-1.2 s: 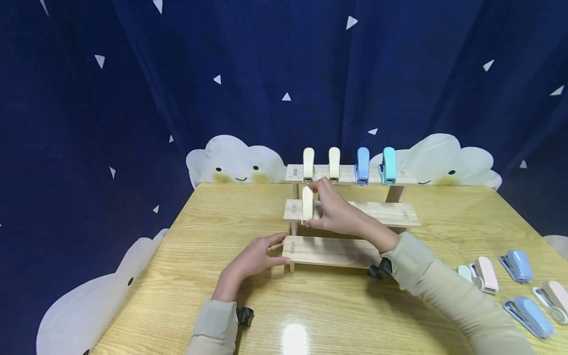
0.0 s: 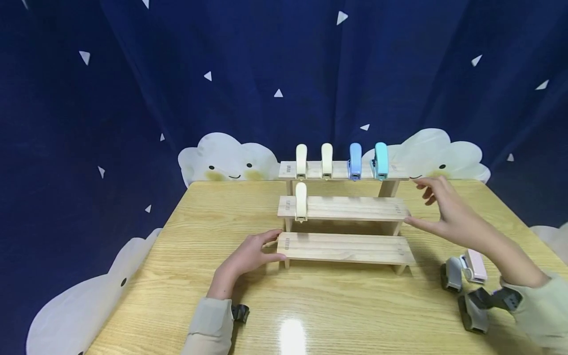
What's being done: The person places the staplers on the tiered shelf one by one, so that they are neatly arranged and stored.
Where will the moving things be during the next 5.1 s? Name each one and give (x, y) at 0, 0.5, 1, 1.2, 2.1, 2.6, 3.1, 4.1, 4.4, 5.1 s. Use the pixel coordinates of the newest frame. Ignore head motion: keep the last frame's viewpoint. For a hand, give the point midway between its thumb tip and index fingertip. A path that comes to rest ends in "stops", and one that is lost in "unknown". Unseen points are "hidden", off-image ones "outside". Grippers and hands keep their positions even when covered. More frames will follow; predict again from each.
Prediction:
small pink stapler: (474, 266) (474, 266) (474, 266) (474, 266) (475, 247) (442, 221) (381, 206) (328, 202) stops
right hand: (412, 202) (460, 229) (477, 256) (476, 261) (479, 248) (448, 224) (388, 208) (330, 201) stops

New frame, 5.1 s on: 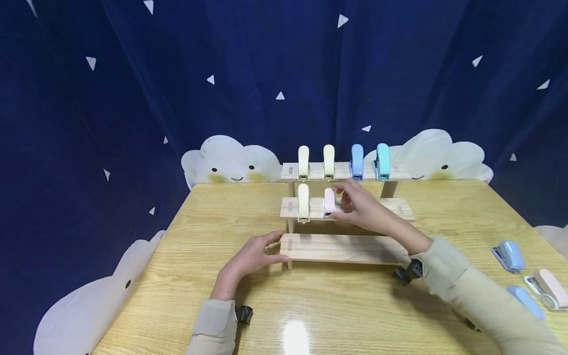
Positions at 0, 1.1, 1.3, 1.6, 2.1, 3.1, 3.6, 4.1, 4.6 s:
pale gray-blue stapler: (456, 276) (456, 276) (456, 276) (456, 276) (456, 274) (433, 230) (390, 207) (363, 205) (357, 204)
right hand: (333, 201) (447, 235) (454, 248) (457, 263) (455, 274) (438, 232) (396, 210) (367, 206) (359, 202)

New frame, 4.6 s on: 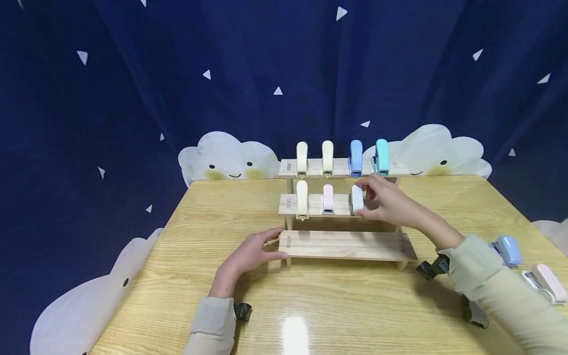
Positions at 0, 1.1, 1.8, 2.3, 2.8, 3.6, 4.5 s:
blue stapler: (523, 303) (523, 303) (523, 303) (523, 303) (527, 300) (520, 281) (438, 215)
right hand: (358, 199) (426, 206) (497, 260) (511, 285) (525, 299) (520, 283) (442, 217)

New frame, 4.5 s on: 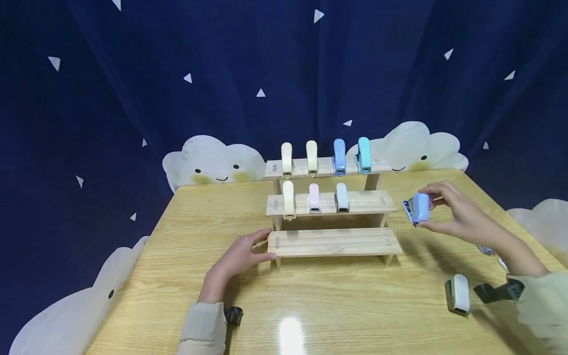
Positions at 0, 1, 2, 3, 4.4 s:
blue stapler: (417, 208) (367, 194) stops
white and gray stapler: (458, 295) (458, 295) (458, 295) (458, 295) (410, 254)
right hand: (423, 210) (370, 195) (409, 206) (460, 282) (414, 256)

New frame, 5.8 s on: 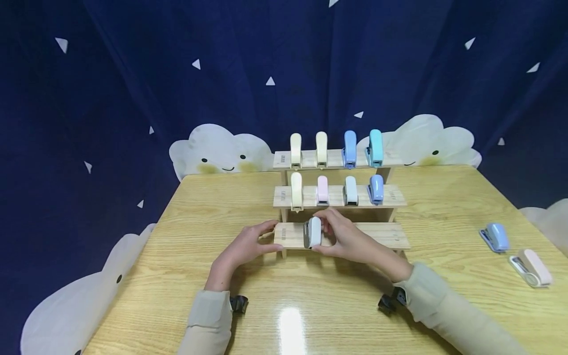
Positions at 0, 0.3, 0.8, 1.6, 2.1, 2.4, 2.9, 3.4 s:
white and gray stapler: (312, 233) (306, 232) stops
right hand: (315, 232) (308, 231) (304, 230) (324, 231) (405, 221) (446, 220) (505, 232) (523, 249)

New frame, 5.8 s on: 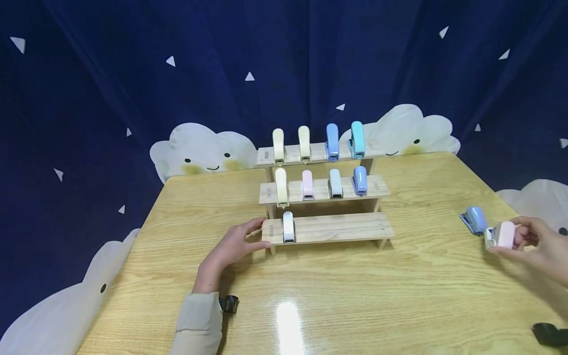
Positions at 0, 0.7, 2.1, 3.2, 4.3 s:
pink and white stapler: (501, 237) (432, 217) (327, 224) stops
right hand: (500, 237) (437, 221) (328, 227) (325, 224) (455, 202)

